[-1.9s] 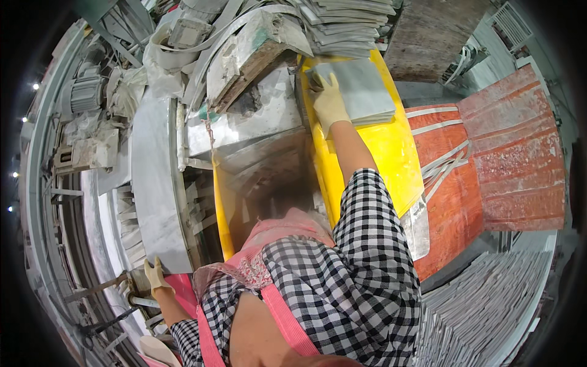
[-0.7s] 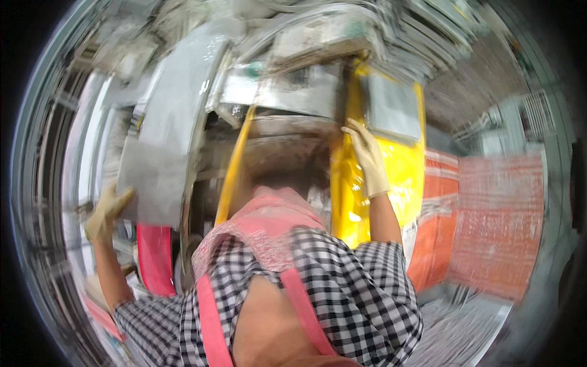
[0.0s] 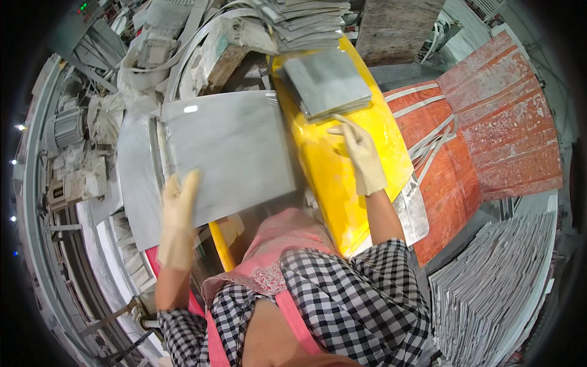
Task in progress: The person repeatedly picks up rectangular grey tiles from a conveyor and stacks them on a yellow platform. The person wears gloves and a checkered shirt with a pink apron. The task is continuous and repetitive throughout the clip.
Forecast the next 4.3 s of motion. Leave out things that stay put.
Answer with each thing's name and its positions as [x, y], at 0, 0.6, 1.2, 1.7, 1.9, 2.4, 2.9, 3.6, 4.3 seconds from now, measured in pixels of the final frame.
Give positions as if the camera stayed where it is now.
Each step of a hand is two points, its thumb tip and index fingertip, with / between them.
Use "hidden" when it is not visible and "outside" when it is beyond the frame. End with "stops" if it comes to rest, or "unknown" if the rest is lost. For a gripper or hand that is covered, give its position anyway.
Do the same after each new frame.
grey marble tile: [229, 153] [326, 78] [324, 80] [328, 80] [331, 81] [332, 81] [335, 79] stops
left hand: [196, 174]/[191, 166] [306, 83]/[308, 81] [311, 90]/[294, 88] [310, 96]/[292, 92] [317, 93]/[306, 100] [324, 112]/[313, 88] [319, 117]/[315, 92] [174, 214]/[161, 212] [183, 217]/[165, 218]
right hand: [346, 127]/[336, 121] [372, 91]/[377, 79] [356, 85]/[361, 79] [361, 88]/[366, 84] [362, 84]/[367, 76] [359, 82]/[362, 75] [363, 84]/[369, 77] [283, 152]/[282, 148] [300, 162]/[314, 157]

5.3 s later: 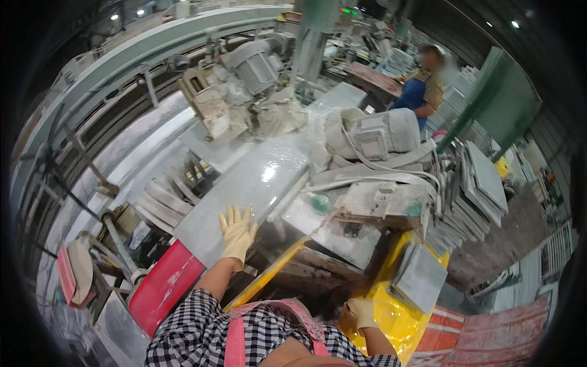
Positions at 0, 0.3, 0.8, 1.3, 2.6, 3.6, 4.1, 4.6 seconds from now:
left hand: [254, 226]/[246, 207] [251, 224]/[244, 206] [248, 224]/[244, 207] [246, 224]/[244, 208] [241, 230]/[241, 212] stops

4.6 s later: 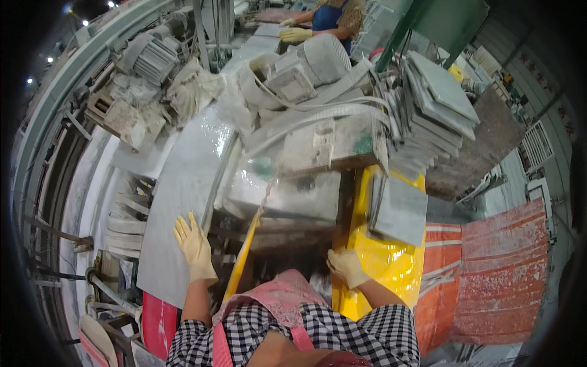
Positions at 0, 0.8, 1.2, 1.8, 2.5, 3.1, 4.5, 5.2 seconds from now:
grey marble tile: [165, 278] [169, 283] [158, 283] [157, 256] [409, 225] [406, 206] stops
left hand: [198, 230]/[189, 213] [153, 262]/[148, 270] [140, 281]/[139, 277] [129, 255]/[132, 251] [385, 230]/[366, 238] [374, 214]/[379, 196] [382, 216]/[368, 198] [375, 226]/[372, 206]
right hand: [330, 260]/[334, 260] [328, 258]/[337, 259] [328, 258]/[337, 261] [322, 255]/[327, 255] [425, 235]/[419, 232] [423, 208]/[425, 216] [418, 230]/[419, 225] [426, 227]/[428, 221]

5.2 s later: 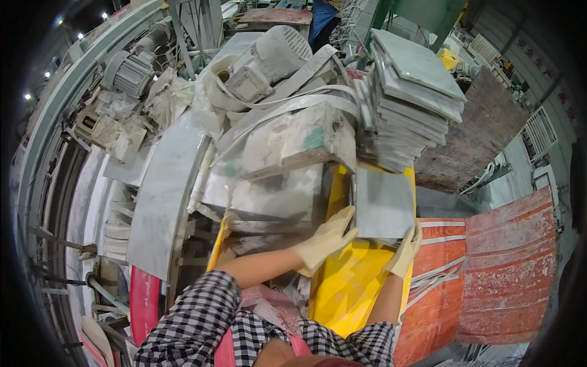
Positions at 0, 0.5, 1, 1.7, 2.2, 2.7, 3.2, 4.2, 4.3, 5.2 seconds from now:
left hand: [352, 227]/[349, 206] [174, 244]/[161, 227] [177, 248]/[165, 235] [176, 249]/[167, 238] [171, 248]/[168, 237] [166, 241]/[163, 233] [163, 250]/[160, 238] [173, 259]/[165, 250] [173, 260]/[165, 250] [173, 265]/[164, 255]
right hand: [416, 227]/[419, 219] [313, 264]/[319, 263] [306, 259]/[322, 263] [306, 257]/[320, 262] [287, 251]/[299, 252] [127, 222]/[134, 209] [105, 232]/[112, 224] [311, 257]/[318, 260] stops

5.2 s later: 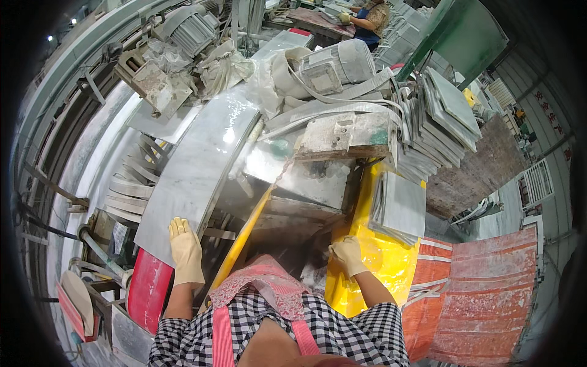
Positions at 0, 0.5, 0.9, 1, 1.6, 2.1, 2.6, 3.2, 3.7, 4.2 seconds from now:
left hand: [191, 232]/[182, 220] [190, 233]/[181, 222] [189, 236]/[179, 224] [189, 237]/[179, 224] [188, 239]/[179, 227] [187, 241]/[178, 228] [187, 242]/[177, 231] [187, 243]/[176, 233] stops

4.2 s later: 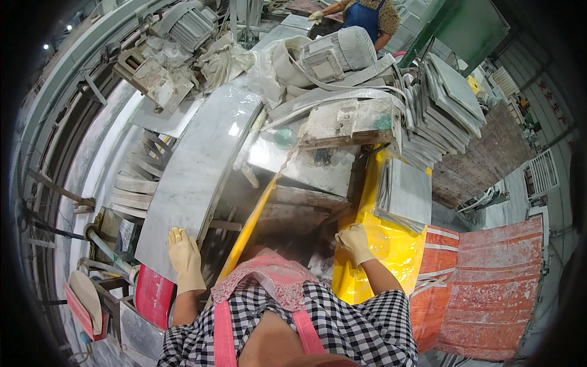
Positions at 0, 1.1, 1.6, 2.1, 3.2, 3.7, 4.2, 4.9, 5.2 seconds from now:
grey marble tile: [161, 250] [167, 252] [161, 251] [168, 158] [403, 189] [405, 187] stops
left hand: [190, 237]/[181, 230] [151, 247]/[144, 246] [137, 258]/[136, 255] [127, 176]/[132, 171] [385, 178]/[366, 182] [391, 189]/[378, 168] [346, 191]/[350, 177] [167, 205]/[157, 208] [157, 205]/[151, 213]
right hand: [339, 238]/[343, 242] [335, 236]/[343, 241] [336, 235]/[345, 240] [332, 227]/[336, 231] [422, 203]/[426, 198] [429, 206]/[428, 202] [447, 214]/[454, 210] [355, 233]/[353, 225] [349, 235]/[345, 229]

